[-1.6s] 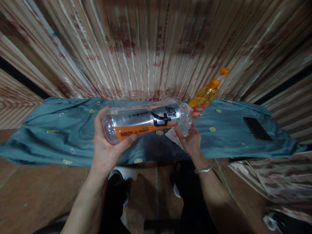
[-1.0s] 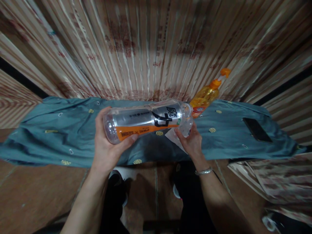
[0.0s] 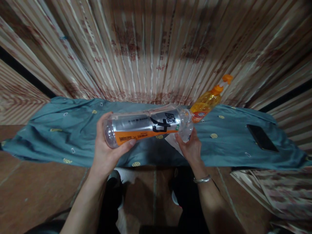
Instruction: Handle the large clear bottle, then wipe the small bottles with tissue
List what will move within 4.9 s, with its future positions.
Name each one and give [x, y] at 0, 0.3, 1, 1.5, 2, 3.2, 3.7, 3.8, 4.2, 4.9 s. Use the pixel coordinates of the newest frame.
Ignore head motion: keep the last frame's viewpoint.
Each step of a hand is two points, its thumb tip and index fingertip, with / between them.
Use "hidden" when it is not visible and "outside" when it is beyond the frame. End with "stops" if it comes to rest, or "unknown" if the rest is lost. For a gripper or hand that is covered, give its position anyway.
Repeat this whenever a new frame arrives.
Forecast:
left hand: [136, 139]/[113, 115] [137, 139]/[115, 116] [136, 137]/[113, 113] [134, 139]/[111, 112] [126, 140]/[109, 111] [128, 141]/[112, 113] unknown

